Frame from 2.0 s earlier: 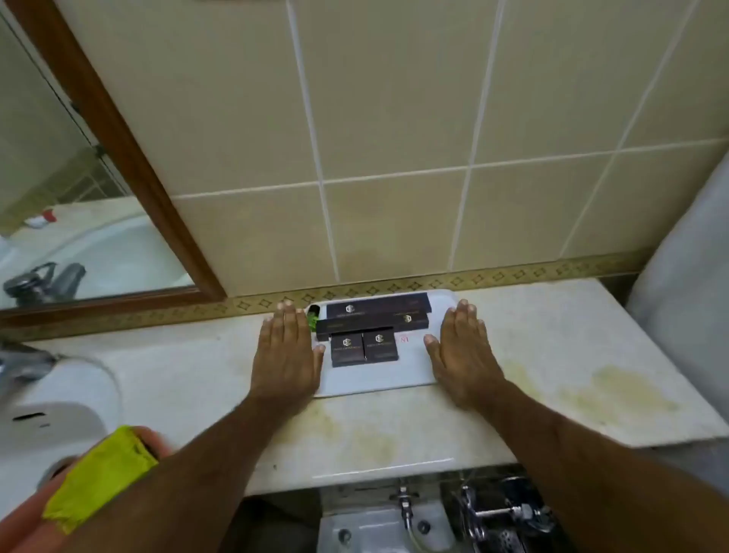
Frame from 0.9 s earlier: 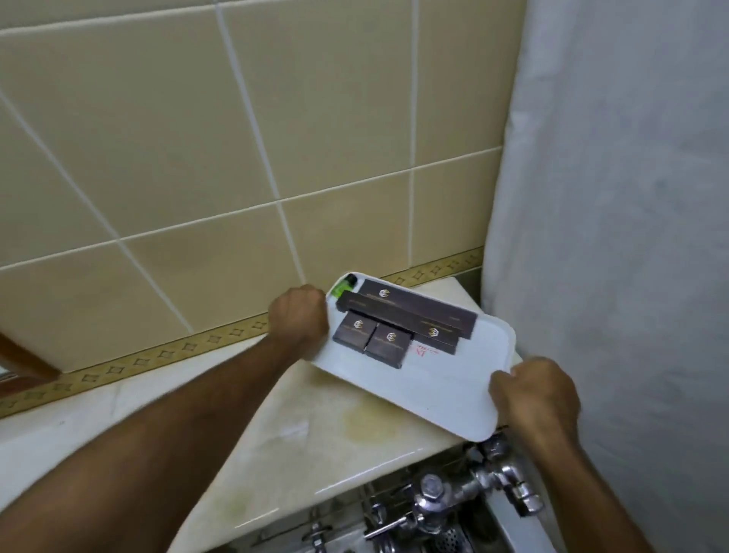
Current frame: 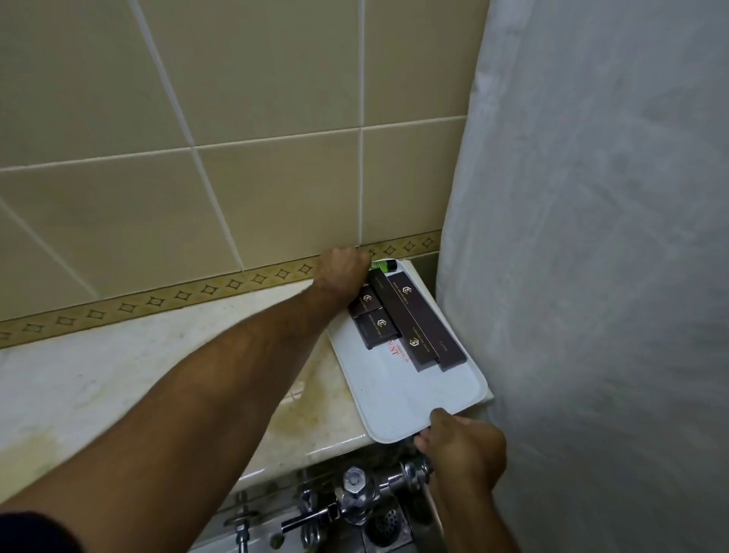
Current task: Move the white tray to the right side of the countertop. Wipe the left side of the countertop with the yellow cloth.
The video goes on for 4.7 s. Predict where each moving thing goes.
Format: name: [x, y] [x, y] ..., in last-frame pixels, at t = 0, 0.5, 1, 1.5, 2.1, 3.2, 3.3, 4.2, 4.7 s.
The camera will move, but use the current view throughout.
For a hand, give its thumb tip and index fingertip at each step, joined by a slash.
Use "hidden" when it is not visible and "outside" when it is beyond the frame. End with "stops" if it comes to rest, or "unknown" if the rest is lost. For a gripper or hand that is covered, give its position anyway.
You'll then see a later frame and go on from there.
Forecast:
white tray with toiletries: [404, 353] [394, 342] stops
yellow cloth: outside outside outside hidden outside [63, 429] [102, 420] [158, 373] [273, 355]
left hand: [350, 269]/[349, 268] outside outside outside outside outside outside outside outside
right hand: [433, 420]/[428, 429] [411, 415]/[377, 438] outside outside outside/[2, 498] [88, 419]/[103, 377] [123, 411]/[137, 371] [155, 375]/[165, 340] [273, 346]/[270, 320]

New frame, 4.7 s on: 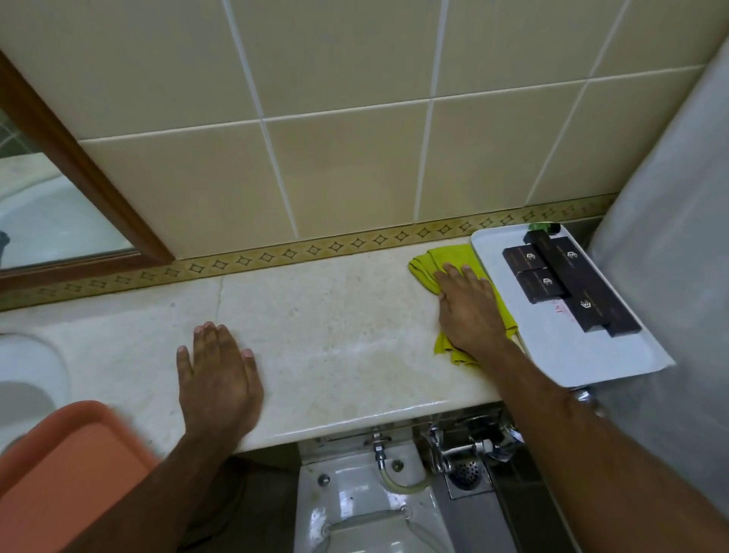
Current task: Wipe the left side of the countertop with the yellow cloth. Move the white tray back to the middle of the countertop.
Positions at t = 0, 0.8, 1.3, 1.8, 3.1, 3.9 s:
white tray with toiletries: [564, 303] [564, 303] [564, 303] [564, 303] [570, 314] [358, 299]
yellow cloth: [461, 302] [404, 365] [205, 410] [169, 449] [209, 429] [209, 429]
left hand: [247, 351]/[220, 330] [253, 355]/[226, 331] [90, 449]/[82, 440] [106, 472]/[97, 467] [472, 266]/[461, 261] [267, 337]/[250, 355]
right hand: [447, 296]/[438, 272] [393, 348]/[390, 316] [185, 405]/[177, 370] [155, 454]/[169, 419] [645, 374]/[635, 402] [450, 283]/[457, 298]

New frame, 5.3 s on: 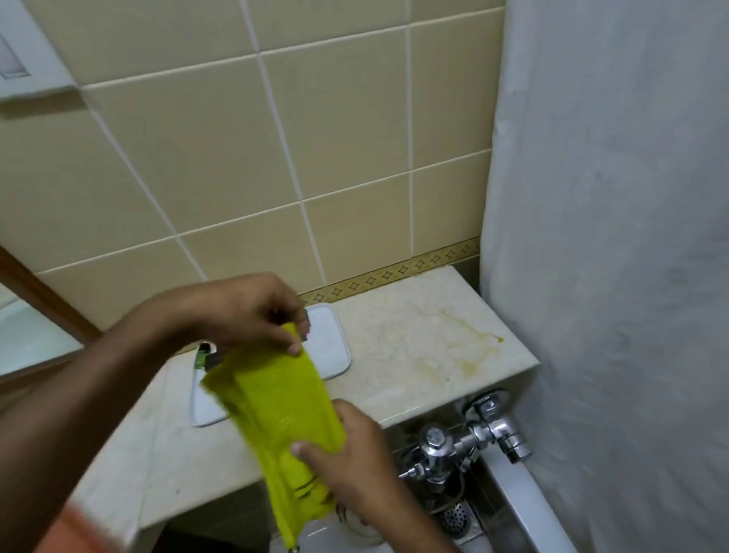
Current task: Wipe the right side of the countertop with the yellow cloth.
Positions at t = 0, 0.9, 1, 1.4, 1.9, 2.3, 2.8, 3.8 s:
yellow cloth: [279, 428] [394, 339] [402, 326] [474, 319] [460, 374] [333, 430] [169, 487] [127, 475]
left hand: [299, 352]/[305, 343] [338, 343]/[327, 324] [339, 342]/[329, 322] [338, 342]/[327, 323] [337, 341]/[327, 327] [211, 381]/[199, 362] [89, 518]/[69, 499] [71, 432]/[75, 422]
right hand: [292, 445]/[310, 415] [373, 336]/[373, 314] [382, 323]/[380, 302] [456, 311]/[449, 293] [444, 376]/[446, 352] [306, 440]/[311, 409] [114, 493]/[138, 466] [134, 491]/[151, 495]

